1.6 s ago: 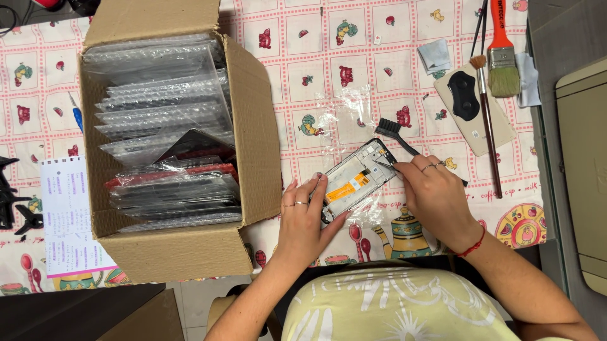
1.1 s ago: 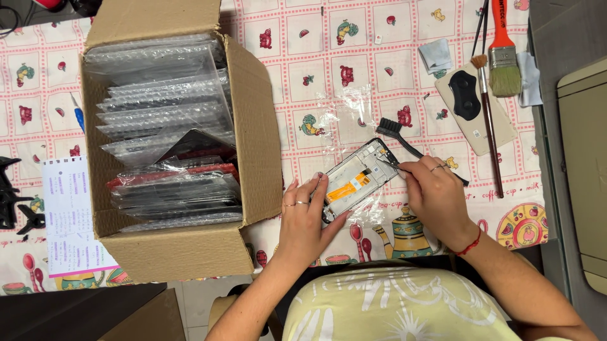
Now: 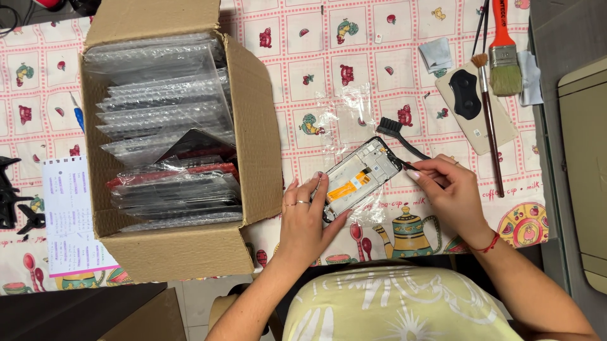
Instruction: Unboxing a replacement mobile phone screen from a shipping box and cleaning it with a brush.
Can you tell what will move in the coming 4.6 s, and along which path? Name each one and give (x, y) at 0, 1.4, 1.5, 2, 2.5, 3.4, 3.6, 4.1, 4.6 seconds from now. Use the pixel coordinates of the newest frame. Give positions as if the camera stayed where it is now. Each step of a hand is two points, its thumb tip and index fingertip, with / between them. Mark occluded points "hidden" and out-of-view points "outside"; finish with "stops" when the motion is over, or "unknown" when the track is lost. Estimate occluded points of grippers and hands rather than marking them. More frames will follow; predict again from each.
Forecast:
black tweezers: (421, 170) (506, 148) (511, 150) (523, 154) (542, 162) (513, 165) (507, 170) (499, 186) (495, 189)
right hand: (415, 175)/(413, 166) (506, 153)/(507, 140) (509, 155)/(507, 142) (501, 151)/(511, 152) (496, 159)/(501, 159) (506, 160)/(483, 144) (522, 152)/(481, 141) (498, 153)/(478, 165) (479, 161)/(484, 166)

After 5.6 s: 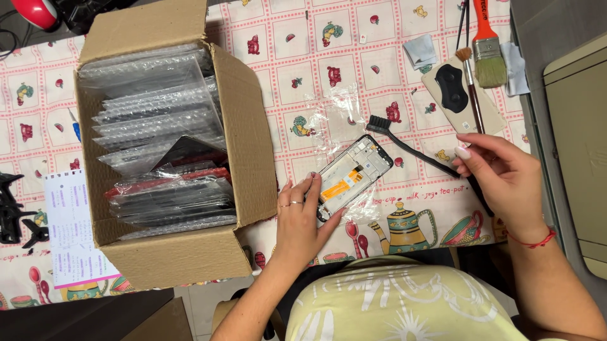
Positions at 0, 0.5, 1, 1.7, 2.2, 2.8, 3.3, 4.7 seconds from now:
black cleaning brush: (410, 150) (410, 150) (410, 150) (410, 150) (410, 150) (410, 150) (410, 150) (392, 174)
left hand: (342, 210)/(318, 177) (342, 210)/(319, 177) (342, 210)/(319, 176) (342, 210)/(319, 176) (343, 210)/(319, 176) (343, 210)/(319, 176) (344, 211)/(320, 176) (350, 219)/(330, 182)
right hand: (464, 153)/(461, 142) (461, 152)/(461, 142) (460, 154)/(465, 154) (463, 155)/(465, 149) (477, 145)/(471, 141) (526, 121)/(514, 148) (496, 131)/(514, 107) (426, 201)/(396, 174)

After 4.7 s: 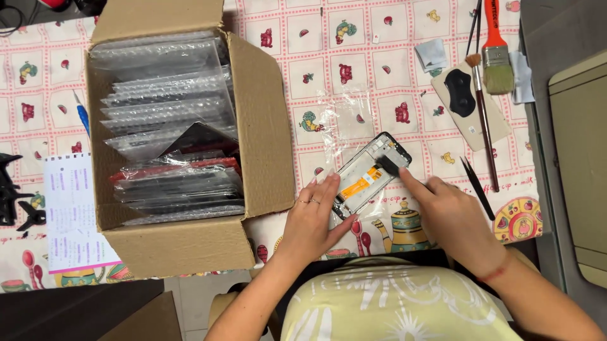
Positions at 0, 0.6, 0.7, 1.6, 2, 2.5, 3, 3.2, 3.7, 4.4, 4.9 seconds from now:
black cleaning brush: (398, 173) (402, 177) (403, 178) (399, 177) (391, 154) (397, 148) (403, 150) (397, 142) (415, 155) (391, 156) (414, 181)
clear plastic sleeve: (347, 133) (347, 133) (347, 133) (347, 133) (347, 133) (347, 133) (347, 133) (347, 133) (347, 133) (347, 133) (370, 131)
left hand: (356, 215)/(339, 177) (355, 216)/(345, 181) (356, 217)/(345, 182) (353, 218)/(343, 185) (355, 217)/(343, 185) (355, 216)/(343, 190) (355, 216)/(338, 200) (357, 216)/(338, 202) (355, 217)/(336, 202) (354, 217)/(336, 205) (355, 217)/(338, 186)
right hand: (431, 202)/(403, 174) (429, 200)/(408, 180) (431, 202)/(410, 184) (421, 200)/(407, 177) (415, 180)/(396, 161) (421, 175)/(403, 154) (436, 180)/(411, 156) (431, 171)/(405, 145) (453, 197)/(422, 155) (423, 183)/(400, 159) (452, 214)/(424, 181)

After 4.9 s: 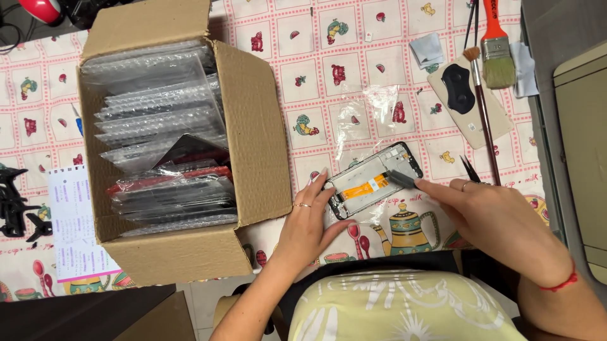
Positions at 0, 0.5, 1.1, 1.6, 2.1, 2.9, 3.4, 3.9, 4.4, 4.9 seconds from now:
black cleaning brush: (411, 184) (348, 194) (383, 188) (362, 214) (358, 216) (340, 193) (341, 199) (347, 197) (347, 191) (376, 132)
phone screen with orange flex cable: (373, 181) (371, 180) (370, 177) (367, 176) (365, 178) (359, 178) (362, 177) (363, 176) (370, 175) (371, 177)
left hand: (351, 222)/(333, 191) (349, 219)/(324, 184) (349, 217)/(322, 183) (347, 217)/(320, 182) (344, 220)/(313, 174) (345, 219)/(309, 167) (345, 218)/(307, 167) (344, 219)/(310, 168) (349, 219)/(312, 171) (349, 218)/(321, 175)
right hand: (451, 216)/(422, 183) (383, 212)/(358, 196) (427, 222)/(392, 184) (402, 237)/(355, 210) (394, 229)/(359, 219) (373, 196)/(350, 195) (373, 204)/(351, 202) (381, 201)/(355, 199) (382, 197)/(345, 191) (399, 141)/(379, 133)

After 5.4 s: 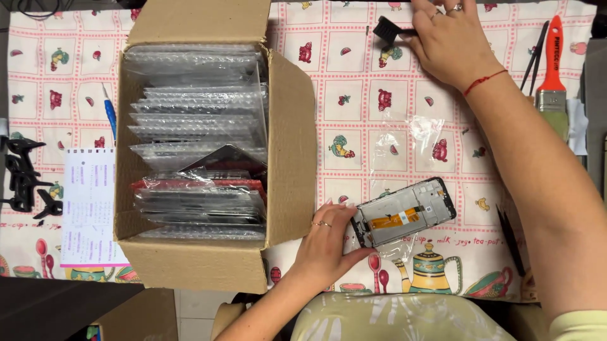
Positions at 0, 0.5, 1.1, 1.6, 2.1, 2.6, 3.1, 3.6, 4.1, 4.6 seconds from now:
black cleaning brush: (406, 32) (417, 38) (445, 192) (438, 189) (384, 240) (407, 217) (458, 206) (400, 238) (389, 239) (440, 188)
right hand: (404, 38)/(427, 26) (424, 46)/(436, 33) (476, 220)/(451, 192) (460, 219)/(441, 190) (416, 263)/(383, 235) (442, 250)/(414, 221) (480, 243)/(460, 213) (445, 269)/(410, 241) (428, 264)/(400, 245) (461, 223)/(442, 199)

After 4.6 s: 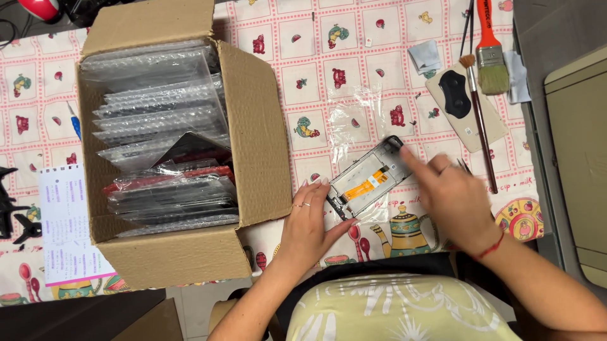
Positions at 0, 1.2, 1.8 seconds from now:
black cleaning brush: (400, 149) (434, 117) (431, 104)
right hand: (424, 178)/(402, 158) (452, 153)/(438, 121) (412, 130)/(410, 120)

